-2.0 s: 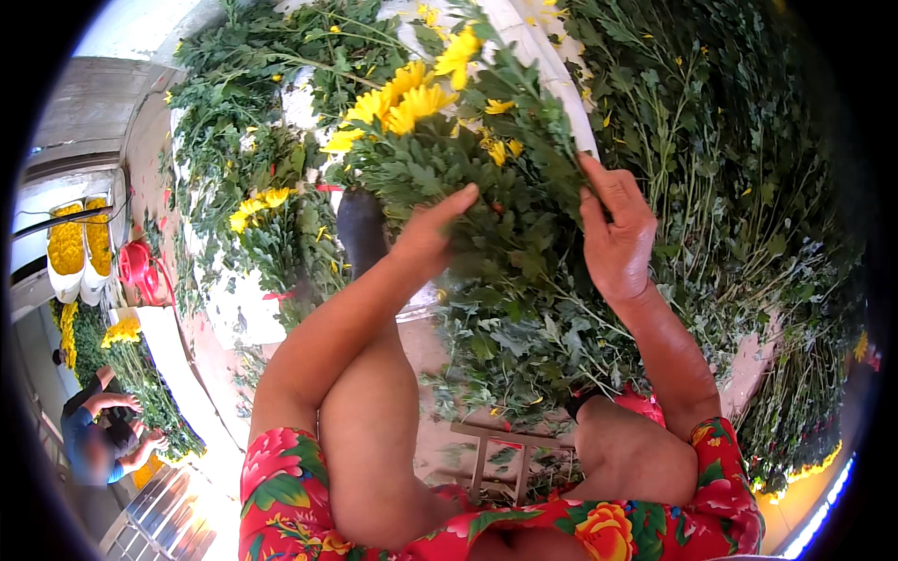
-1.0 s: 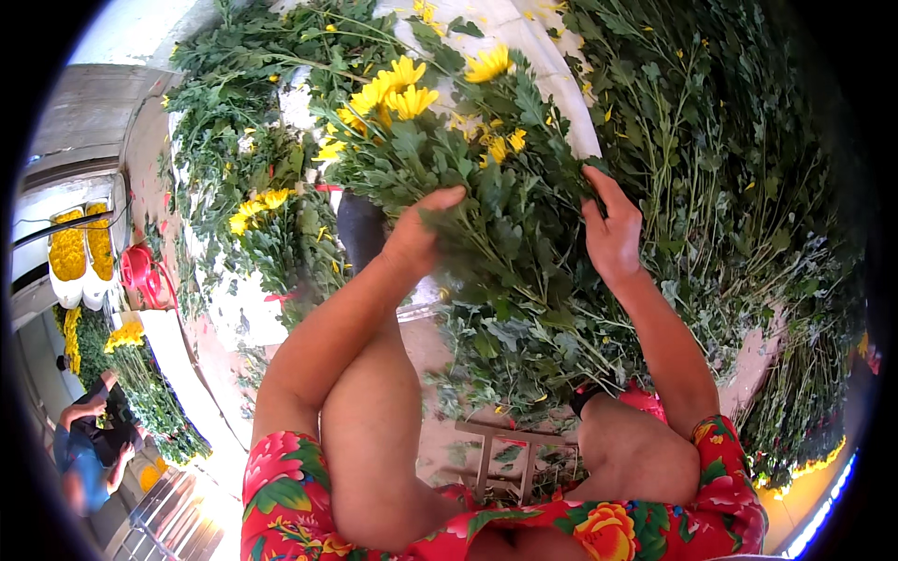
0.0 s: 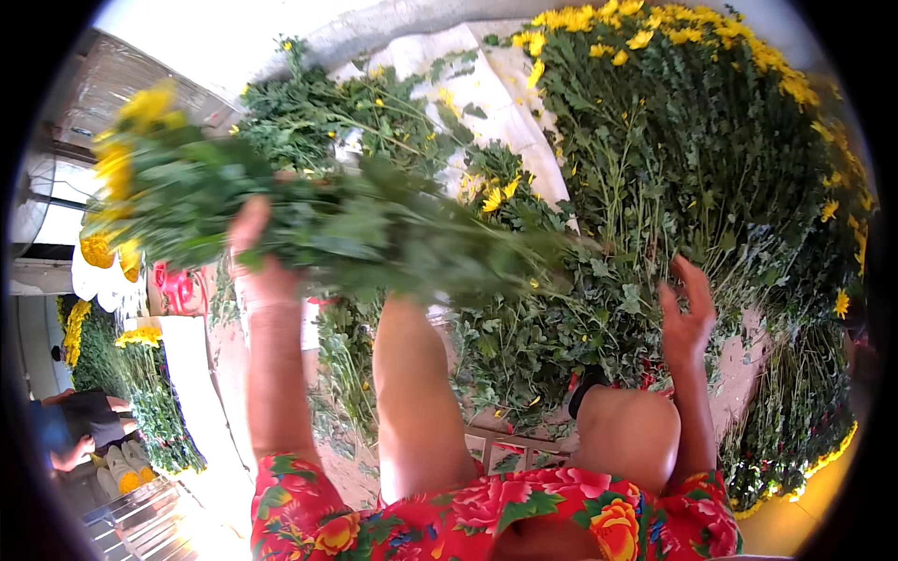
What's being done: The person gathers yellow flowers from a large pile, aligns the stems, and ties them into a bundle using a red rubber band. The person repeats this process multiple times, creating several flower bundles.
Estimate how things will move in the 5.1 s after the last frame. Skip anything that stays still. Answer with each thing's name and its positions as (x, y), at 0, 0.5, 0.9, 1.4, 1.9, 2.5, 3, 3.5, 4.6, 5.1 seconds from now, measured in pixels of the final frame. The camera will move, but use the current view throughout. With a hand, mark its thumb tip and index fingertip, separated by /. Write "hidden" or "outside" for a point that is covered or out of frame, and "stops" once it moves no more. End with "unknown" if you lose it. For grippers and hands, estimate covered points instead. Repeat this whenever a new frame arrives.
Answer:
bunch of yellow chrysanthemums: (302, 224) (523, 467) (569, 519) (573, 463) (566, 436) (563, 430) (580, 464) (553, 428) (557, 422) (512, 443)
left hand: (257, 200)/(285, 178) (497, 523)/(527, 448) (549, 534)/(580, 447) (530, 464)/(538, 431) (531, 452)/(531, 434) (527, 448)/(527, 422) (530, 451)/(526, 430) (529, 451)/(526, 418) (512, 464)/(532, 416) (470, 510)/(480, 480)
right hand: (661, 290)/(675, 256) (538, 551)/outside (576, 520)/(543, 545) (604, 462)/(607, 450) (735, 413)/(737, 398) outside (673, 486)/(681, 482) outside (659, 404)/(656, 403) (653, 420)/(658, 406)

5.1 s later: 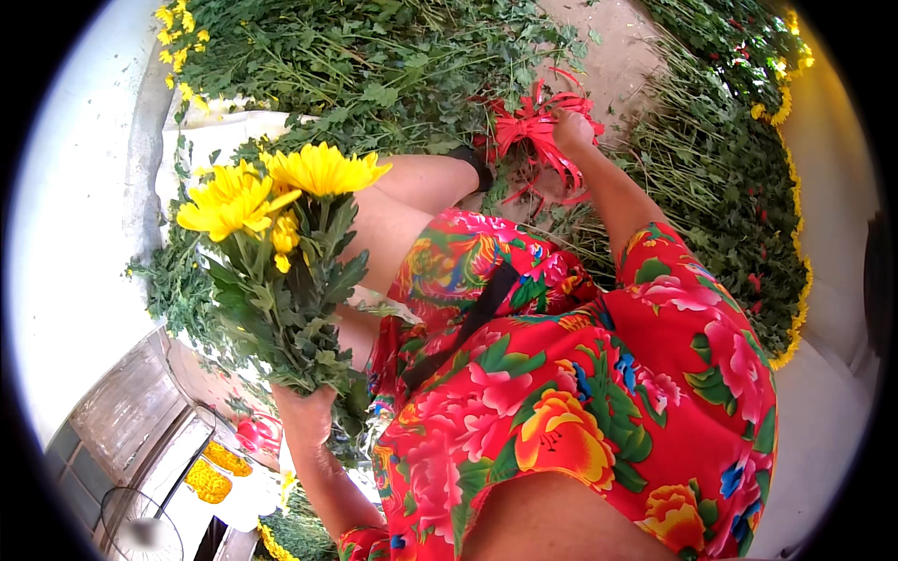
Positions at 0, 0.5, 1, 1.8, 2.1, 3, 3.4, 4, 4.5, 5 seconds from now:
bunch of yellow chrysanthemums: (292, 309) (252, 316) (308, 274) (368, 286) (371, 296) (367, 312) (368, 313) (370, 314) (370, 312) (380, 298)
red tying band: hidden (536, 111) (347, 311) (344, 264) (351, 260) (354, 290) (345, 296) (350, 302) (356, 294) (368, 290)
left hand: (330, 372)/(313, 346) (317, 401)/(293, 378) (316, 386)/(304, 328) (397, 288)/(373, 284) (343, 281)/(348, 258) (360, 299)/(359, 290) (347, 294)/(348, 288) (357, 301)/(346, 304) (344, 299)/(336, 306) (342, 301)/(338, 302)
right hand: (558, 125)/(550, 111) (518, 116)/(515, 110) (359, 323)/(343, 318) (349, 271)/(346, 270) (351, 272)/(348, 271) (337, 290)/(336, 283) (350, 287)/(338, 283) (374, 304)/(368, 302) (361, 282)/(348, 280) (420, 278)/(411, 280)

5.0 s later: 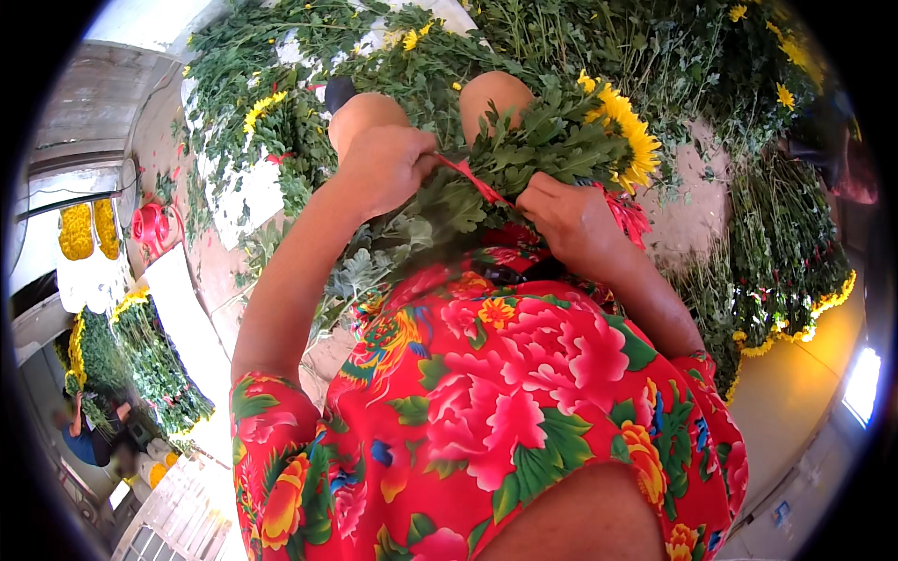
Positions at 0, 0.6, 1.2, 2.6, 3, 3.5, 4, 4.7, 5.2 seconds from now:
bunch of yellow chrysanthemums: (477, 196) (480, 199) (472, 202) (414, 174) (234, 209) (291, 177) (282, 149) stops
red tying band: (474, 180) (483, 176) (476, 178) (431, 143) (226, 204) (292, 168) (279, 159) stops
bunch of yellow chrysanthemums: hidden hidden hidden hidden (457, 96) (457, 96) (457, 96) (447, 75) (458, 74)
left hand: (430, 163)/(422, 161) (488, 183)/(492, 175) (469, 165)/(458, 164) (410, 215)/(400, 142) (250, 218)/(219, 210) (292, 205)/(279, 206) (386, 72)/(390, 69) (451, 42)/(453, 45) (449, 33)/(463, 36)
right hand: (536, 216)/(529, 210) (507, 171)/(500, 156) (501, 185)/(497, 177) (510, 139)/(502, 103) (533, 126)/(537, 88) (522, 96)/(521, 71) (518, 74)/(518, 64) (480, 53)/(477, 51) (474, 51)/(471, 44)

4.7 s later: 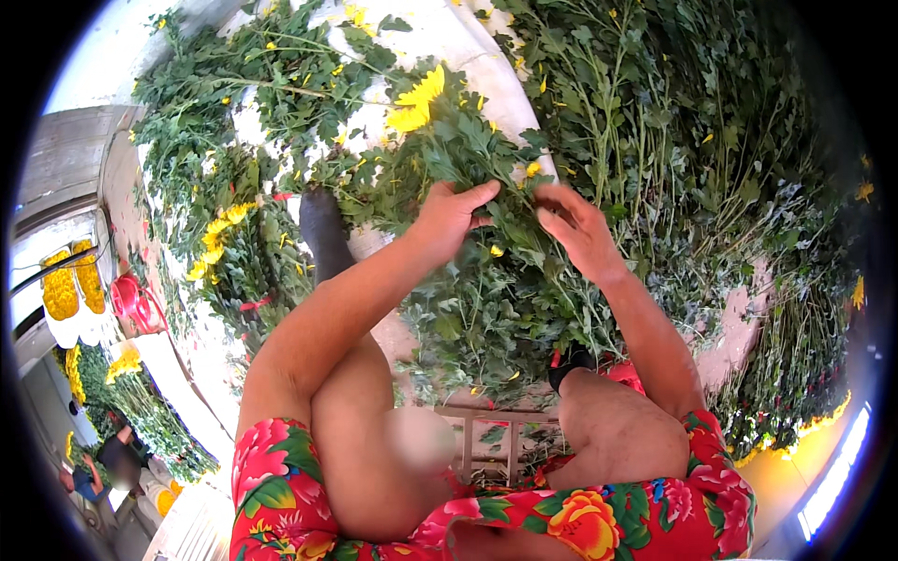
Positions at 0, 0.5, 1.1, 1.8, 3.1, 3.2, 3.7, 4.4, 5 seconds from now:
bunch of yellow chrysanthemums: (477, 196) (494, 204) (480, 212) (459, 219) (456, 218) (451, 214) (443, 216) (348, 273) (393, 247)
left hand: (495, 184)/(495, 177) (495, 175)/(516, 172) (448, 166)/(471, 166) (435, 169)/(458, 170) (436, 166)/(457, 172) (426, 164)/(449, 168) (403, 172)/(428, 173) (274, 247)/(304, 228) (281, 226)/(329, 214)
right hand: (539, 217)/(534, 198) (530, 208)/(528, 194) (593, 143)/(635, 110) (683, 93)/(724, 75) (707, 109)/(738, 90) (707, 128)/(742, 101) (645, 203)/(684, 161) unknown

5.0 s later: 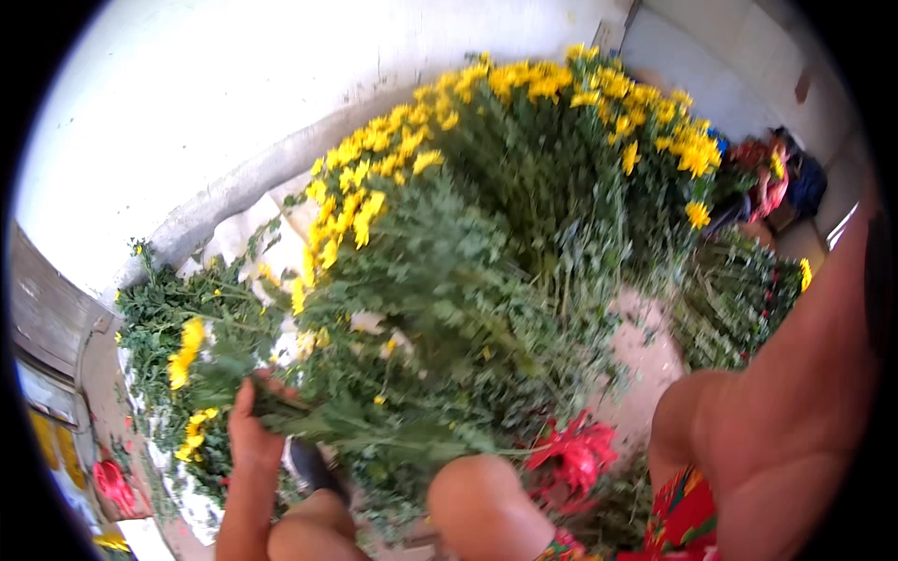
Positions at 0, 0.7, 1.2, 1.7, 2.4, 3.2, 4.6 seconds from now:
bunch of yellow chrysanthemums: (302, 407) (333, 404) (333, 418) (333, 416) (337, 416) (333, 404) (326, 437)
left hand: (242, 378)/(261, 374) (306, 391)/(315, 382) (305, 408)/(314, 402) (314, 406)/(327, 397) (315, 406)/(327, 398) (321, 397)/(333, 390) (297, 434)/(309, 426)

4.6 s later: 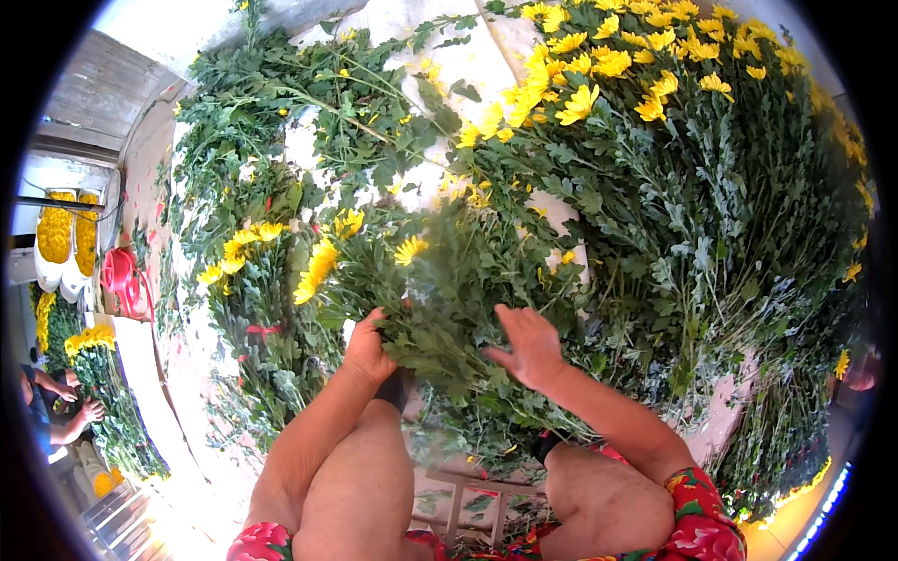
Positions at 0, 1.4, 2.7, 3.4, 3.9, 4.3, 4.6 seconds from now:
bunch of yellow chrysanthemums: (421, 325) (460, 316) (458, 328) (461, 322) (454, 326) (451, 327) (445, 321)
single yellow chrysanthemum stem: hidden hidden (674, 197) (656, 200) (589, 267) stops
single yellow chrysanthemum stem: hidden hidden (713, 191) (713, 191) (701, 188) (709, 246) (620, 160)
left hand: (383, 305)/(405, 300) (439, 281)/(454, 272) (420, 291)/(440, 283) (424, 286)/(445, 278) (417, 292)/(436, 280) (413, 293)/(433, 282) (419, 286)/(440, 273)
right hand: (496, 346)/(503, 315) (577, 282)/(573, 268) (700, 182)/(712, 169) (681, 223)/(672, 189) (691, 167)/(700, 151) (708, 222)/(707, 208) (653, 206)/(649, 158)

